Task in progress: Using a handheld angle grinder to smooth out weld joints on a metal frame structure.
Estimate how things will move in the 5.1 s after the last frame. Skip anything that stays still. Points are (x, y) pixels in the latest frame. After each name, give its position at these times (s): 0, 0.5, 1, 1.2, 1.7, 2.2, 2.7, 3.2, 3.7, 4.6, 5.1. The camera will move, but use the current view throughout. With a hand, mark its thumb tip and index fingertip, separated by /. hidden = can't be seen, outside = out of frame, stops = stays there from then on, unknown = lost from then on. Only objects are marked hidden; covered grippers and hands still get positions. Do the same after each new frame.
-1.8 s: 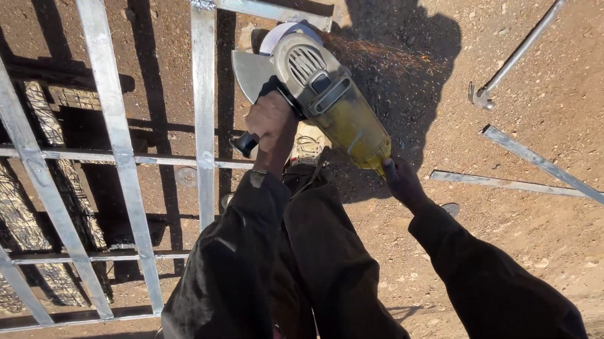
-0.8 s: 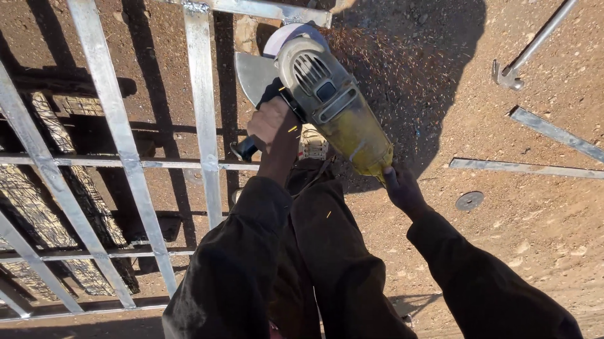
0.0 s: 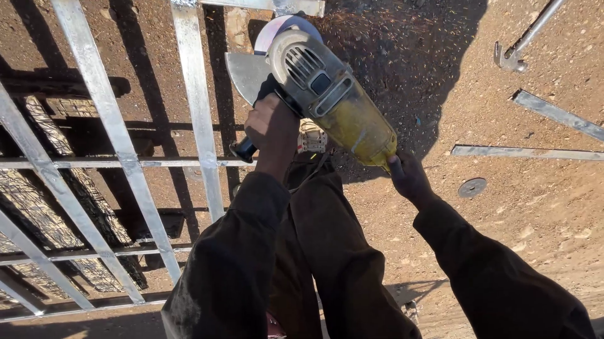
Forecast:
yellow and grey angle grinder: (330, 95) (315, 86) (315, 92) (323, 86) (325, 95) (321, 94) (325, 88) (330, 83) (327, 78) (319, 92) (316, 110)
left hand: (279, 103)/(278, 112) (255, 96)/(259, 104) (259, 99)/(260, 107) (264, 97)/(266, 104) (271, 100)/(270, 108) (270, 109)/(271, 116) (285, 97)/(285, 107) (294, 113)/(283, 122) (271, 95)/(273, 103) (264, 107)/(265, 112) (262, 126)/(264, 135)
right hand: (392, 152)/(386, 161) (371, 153)/(362, 164) (370, 159)/(363, 174) (374, 160)/(365, 177) (381, 158)/(376, 176) (384, 155)/(379, 170) (394, 145)/(392, 160) (398, 145)/(396, 159) (389, 145)/(387, 162) (384, 153)/(378, 172) (379, 165)/(375, 178)

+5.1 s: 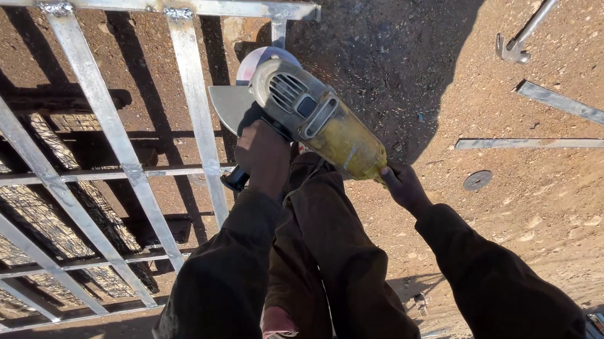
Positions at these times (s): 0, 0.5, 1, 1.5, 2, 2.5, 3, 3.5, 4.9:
yellow and grey angle grinder: (317, 114) (327, 73) (309, 101) (330, 87) (312, 110) (302, 55) (218, 111) (257, 81) (244, 51)
left hand: (263, 133)/(266, 142) (258, 74)/(255, 65) (251, 113)/(249, 116) (272, 88)/(275, 91) (269, 129)/(252, 128) (259, 79)/(250, 87) (178, 139)/(177, 144) (205, 127)/(207, 118) (204, 105)/(199, 95)
right hand: (383, 165)/(379, 178) (352, 154)/(339, 166) (358, 166)/(348, 181) (360, 157)/(339, 171) (368, 170)/(365, 185) (385, 120)/(384, 132) (306, 133)/(317, 133) (358, 121)/(370, 147) (359, 102)/(376, 133)

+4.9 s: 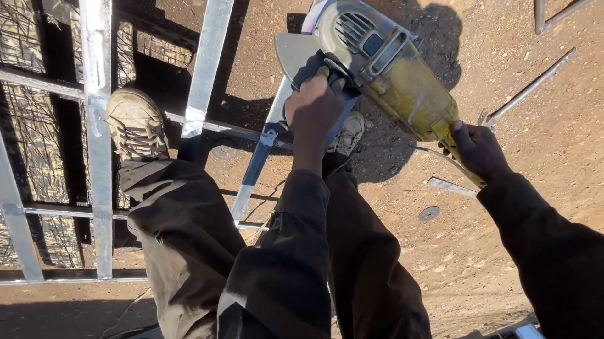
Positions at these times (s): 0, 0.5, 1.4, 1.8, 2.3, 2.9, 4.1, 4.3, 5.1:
yellow and grey angle grinder: (386, 57) (387, 63) (378, 80) (373, 75) (369, 68) (382, 53) (360, 77) (354, 91) (345, 38)
left hand: (338, 85)/(326, 76) (341, 82)/(331, 71) (337, 94)/(324, 83) (332, 93)/(320, 79) (325, 92)/(312, 81) (339, 78)/(325, 68) (320, 95)/(306, 82) (320, 107)/(302, 94) (291, 74)/(284, 42)
right hand: (454, 125)/(446, 151) (451, 124)/(442, 146) (423, 150)/(415, 171) (429, 140)/(424, 157) (435, 124)/(433, 143) (452, 109)/(451, 129) (418, 135)/(413, 150) (412, 146)/(405, 159) (406, 110)/(411, 136)

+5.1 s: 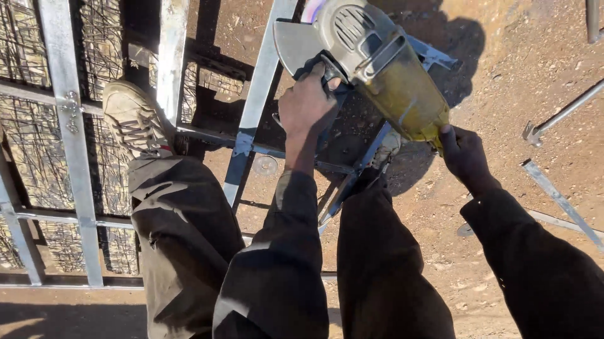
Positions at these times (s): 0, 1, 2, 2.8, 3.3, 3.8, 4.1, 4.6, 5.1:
yellow and grey angle grinder: (382, 58) (357, 30) (355, 22) (341, 67) (344, 66) (335, 65) (333, 59) (327, 52) (333, 50)
left hand: (331, 96)/(324, 66) (307, 73)/(303, 73) (298, 64)/(297, 67) (286, 89)/(281, 71) (293, 94)/(280, 81) (288, 87)/(280, 71) (285, 80)/(273, 65) (282, 83)/(270, 69) (287, 80)/(274, 65)
right hand: (444, 124)/(450, 149) (461, 89)/(459, 125) (450, 81)/(447, 111) (393, 138)/(390, 164) (399, 134)/(400, 160) (396, 132)/(394, 157) (404, 117)/(401, 141) (399, 115)/(400, 134) (404, 114)/(405, 139)

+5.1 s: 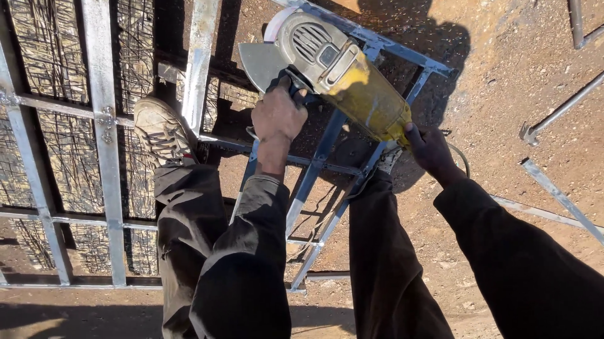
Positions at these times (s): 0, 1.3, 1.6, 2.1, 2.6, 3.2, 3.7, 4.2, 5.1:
yellow and grey angle grinder: (341, 69) (320, 117) (319, 35) (244, 97) (283, 20) outside outside outside (250, 27)
left hand: (300, 96)/(288, 83) (291, 140)/(277, 135) (273, 52)/(266, 43) (209, 124)/(199, 114) (250, 76)/(236, 66) (234, 40)/(233, 47) (233, 37)/(229, 31) (229, 50)/(219, 28) (201, 57)/(194, 45)
right hand: (406, 124)/(407, 146) (380, 165)/(373, 171) (378, 109)/(374, 136) (325, 127)/(341, 153) (389, 56)/(398, 97) (386, 32)/(413, 73) (365, 11)/(398, 46) (372, 10)/(394, 48) (323, 104)/(327, 135)

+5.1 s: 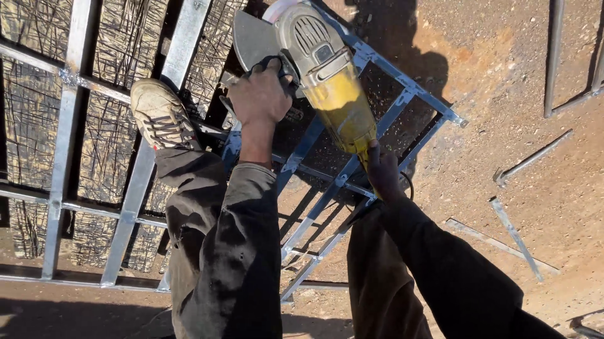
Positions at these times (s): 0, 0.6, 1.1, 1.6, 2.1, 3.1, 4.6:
yellow and grey angle grinder: (328, 69) (312, 74) (319, 71) (327, 75) (328, 81) (322, 91) (338, 23)
left hand: (285, 86)/(275, 73) (270, 90)/(261, 82) (278, 86)/(269, 72) (286, 89)/(274, 76) (287, 94)/(275, 79) (285, 111)/(274, 94) (301, 73)/(289, 62)
right hand: (374, 141)/(366, 166) (366, 141)/(361, 160) (372, 137)/(367, 161) (375, 142)/(368, 168) (374, 147)/(369, 172) (384, 145)/(384, 165) (423, 74)/(443, 104)

